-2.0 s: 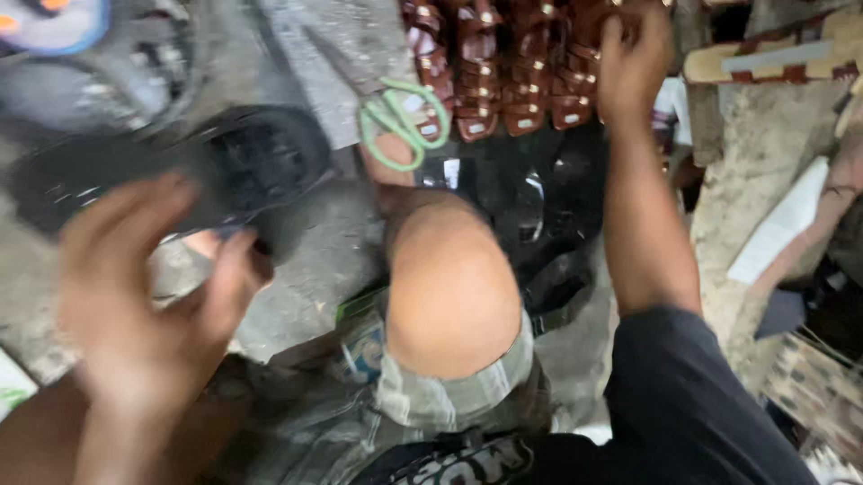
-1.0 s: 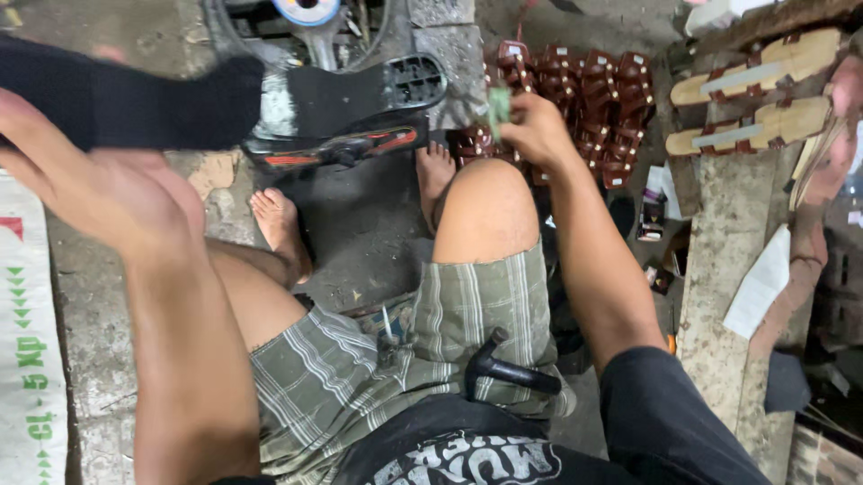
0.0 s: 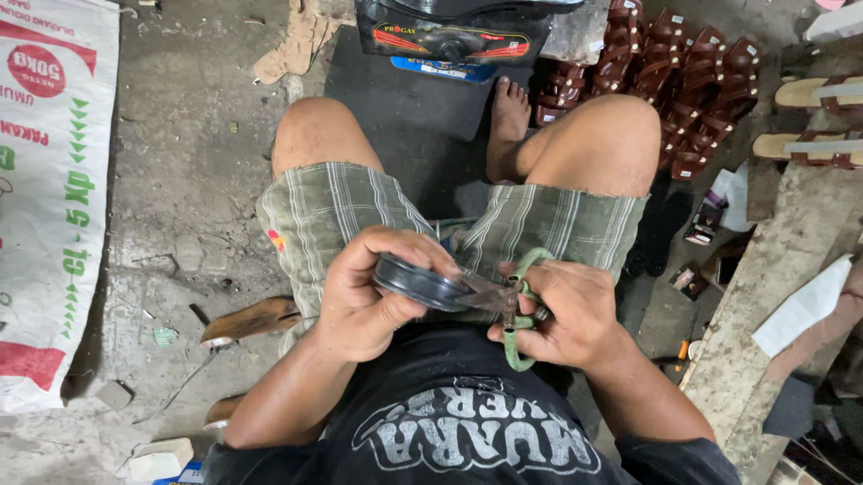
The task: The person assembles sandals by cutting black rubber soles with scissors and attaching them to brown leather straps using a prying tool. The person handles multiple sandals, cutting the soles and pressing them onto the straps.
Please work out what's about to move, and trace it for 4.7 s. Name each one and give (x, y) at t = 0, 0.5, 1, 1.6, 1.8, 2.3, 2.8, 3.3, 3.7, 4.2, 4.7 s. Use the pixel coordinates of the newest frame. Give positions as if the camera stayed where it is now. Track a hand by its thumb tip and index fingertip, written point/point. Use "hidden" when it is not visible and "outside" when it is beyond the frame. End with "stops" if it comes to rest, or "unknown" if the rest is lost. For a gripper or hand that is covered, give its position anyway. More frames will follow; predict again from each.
green-handled scissors: (515, 299) (553, 297) (541, 313) (556, 326) (555, 327) (584, 315) (545, 313) (571, 317) (547, 294) (534, 308) (527, 309)
black rubber sole: (423, 283) (427, 295) (419, 306) (353, 268) (342, 261) (403, 148) (316, 227) (362, 232) (396, 216) (376, 207) (384, 264)
left hand: (418, 309)/(419, 262) (439, 335)/(443, 281) (461, 358)/(471, 304) (464, 370)/(482, 321) (453, 368)/(477, 316) (382, 253)/(342, 192) (435, 298)/(423, 259) (470, 311)/(468, 266) (344, 186)/(335, 150) (426, 249)/(403, 206) (443, 292)/(417, 258)
right hand: (489, 327)/(524, 277) (529, 327)/(561, 278) (528, 339)/(552, 278) (564, 355)/(586, 297) (583, 357)/(593, 298) (573, 313)/(577, 283) (521, 344)/(545, 299) (518, 345)/(543, 305) (504, 320)/(527, 310) (502, 340)/(512, 295) (506, 365)/(517, 298)

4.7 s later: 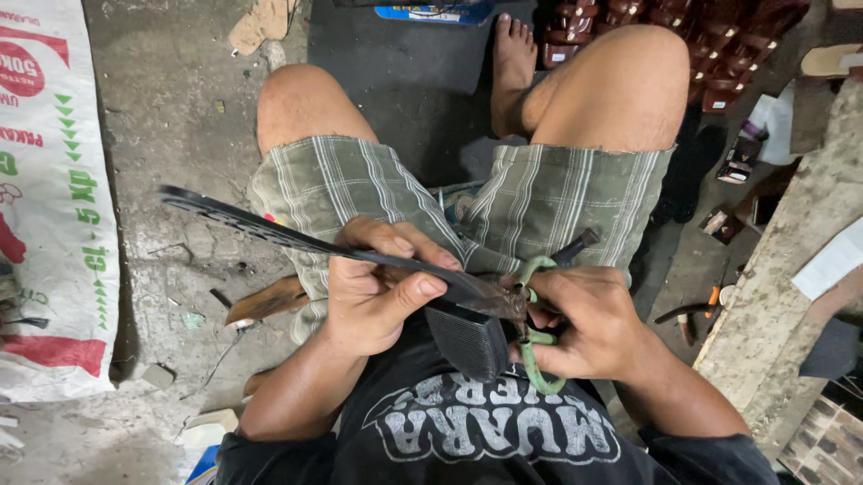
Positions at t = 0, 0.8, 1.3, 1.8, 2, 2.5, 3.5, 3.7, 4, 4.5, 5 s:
green-handled scissors: (520, 307) (525, 313) (520, 316) (549, 313) (524, 297) (527, 284) (570, 316) (583, 323) (576, 283) (564, 267) (548, 285)
black rubber sole: (364, 259) (397, 262) (410, 270) (406, 245) (390, 239) (421, 266) (329, 244) (317, 239) (478, 279) (353, 156) (327, 222)
left hand: (434, 283)/(401, 247) (439, 298)/(435, 266) (452, 311)/(445, 280) (425, 271)/(422, 233) (374, 226)/(360, 194) (429, 272)/(416, 248) (472, 337)/(476, 307) (473, 341)/(473, 309) (500, 321)/(460, 235) (408, 201)/(390, 166) (415, 258)/(406, 234)
right hand: (510, 352)/(519, 279) (516, 356)/(527, 286) (519, 360)/(521, 287) (518, 330)/(518, 281) (503, 319)/(521, 281) (506, 329)/(533, 265) (567, 353)/(584, 283) (590, 360)/(593, 291) (533, 305)/(549, 276) (524, 294)/(535, 258) (541, 323)/(559, 271)

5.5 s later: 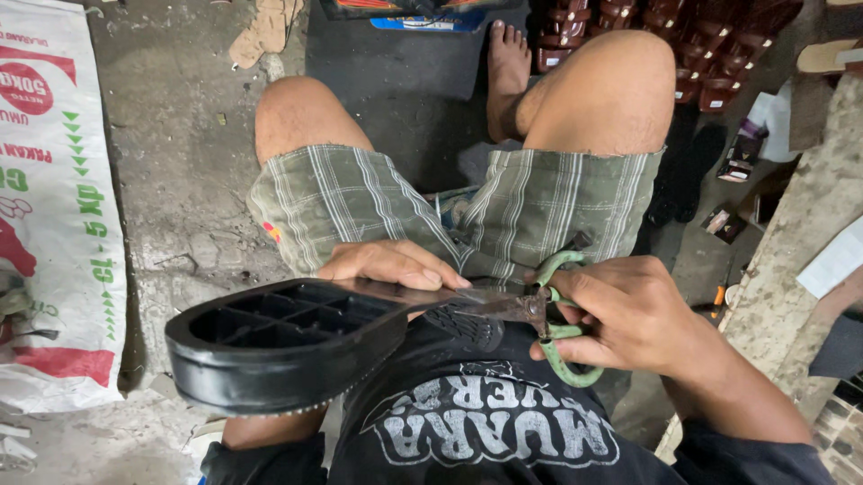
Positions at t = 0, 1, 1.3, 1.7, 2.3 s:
green-handled scissors: (542, 309) (541, 311) (607, 268) outside outside
black rubber sole: (357, 317) (399, 243) (382, 215) (367, 194) outside
left hand: (395, 311)/(424, 279) (447, 303)/(442, 274) (427, 275)/(424, 237) (405, 252)/(412, 178) outside
right hand: (538, 360)/(548, 284) (540, 335)/(511, 291) (584, 255)/(584, 225) outside outside

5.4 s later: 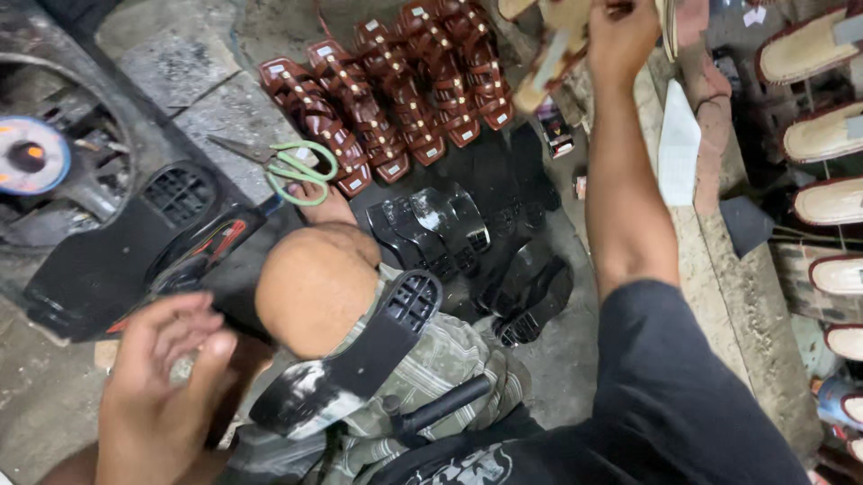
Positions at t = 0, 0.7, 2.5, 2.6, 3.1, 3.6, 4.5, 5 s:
black rubber sole: (351, 356) (351, 356) (351, 356) (351, 356) (425, 295) (393, 455) outside outside
brown strapped sandal upper with tan insole: (556, 54) outside (43, 329) (146, 386) (303, 474) outside (314, 455) (316, 456)
left hand: (230, 342)/(203, 301) outside outside outside (240, 458)/(219, 413) outside/(229, 451) outside outside
right hand: outside (201, 312)/(161, 283) unknown

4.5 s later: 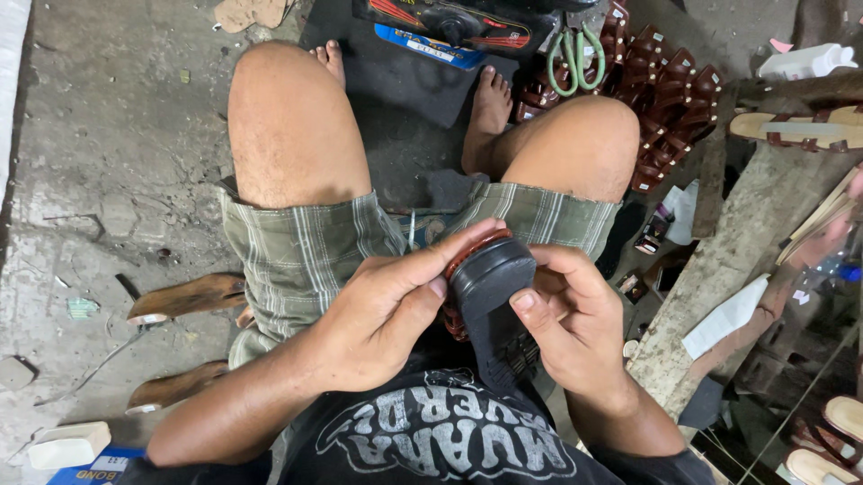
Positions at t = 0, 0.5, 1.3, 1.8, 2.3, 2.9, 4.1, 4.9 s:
black rubber sole: (496, 307) (495, 307) (474, 325) (497, 268) (537, 264) (570, 283) (553, 319) (515, 293)
brown strapped sandal upper with tan insole: (465, 263) (465, 264) (457, 274) (492, 223) (513, 220) (549, 230) (535, 280) (504, 261)
left hand: (440, 280)/(489, 218) (473, 316)/(485, 231) (488, 326)/(458, 219) (390, 255)/(356, 185) (497, 314)/(472, 276) (509, 287)/(491, 265) (516, 338)/(518, 305) (496, 288)/(497, 251)
right hand: (520, 297)/(522, 257) (517, 312)/(520, 269) (492, 328)/(492, 275) (574, 293)/(584, 276) (564, 237)/(587, 224) (585, 271)/(623, 252) (591, 323)/(601, 299) (531, 306)/(546, 283)

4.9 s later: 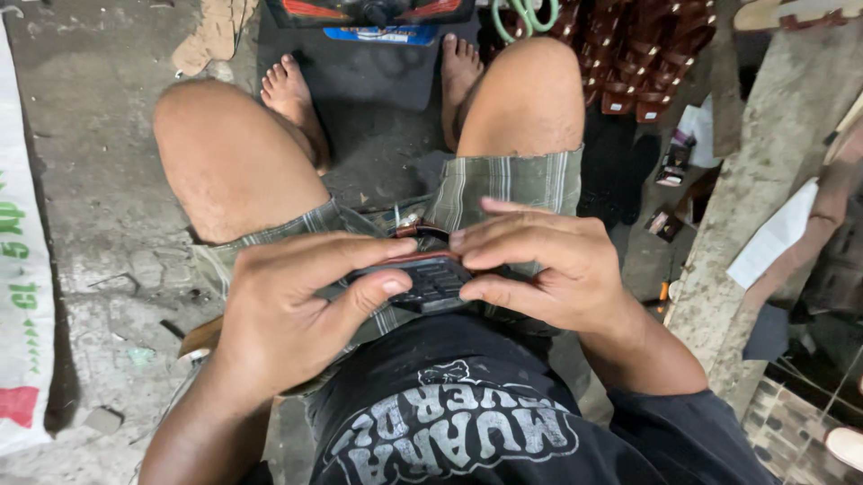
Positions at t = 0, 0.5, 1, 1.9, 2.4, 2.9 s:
black rubber sole: (429, 283) (416, 224) (385, 201) (459, 193) (473, 182) (598, 228)
brown strapped sandal upper with tan insole: (421, 249) (415, 267) (334, 234) (340, 201) (457, 196) (547, 196)
left hand: (408, 282)/(404, 242) (258, 213)/(244, 184) (479, 213)/(475, 187) (491, 205)/(473, 192) (501, 207)/(496, 163) (573, 332)/(578, 265)
right hand: (468, 288)/(476, 261) (509, 247)/(525, 200) (488, 216)/(503, 174) (524, 209)/(521, 176) (547, 200)/(536, 166) (600, 363)/(620, 288)

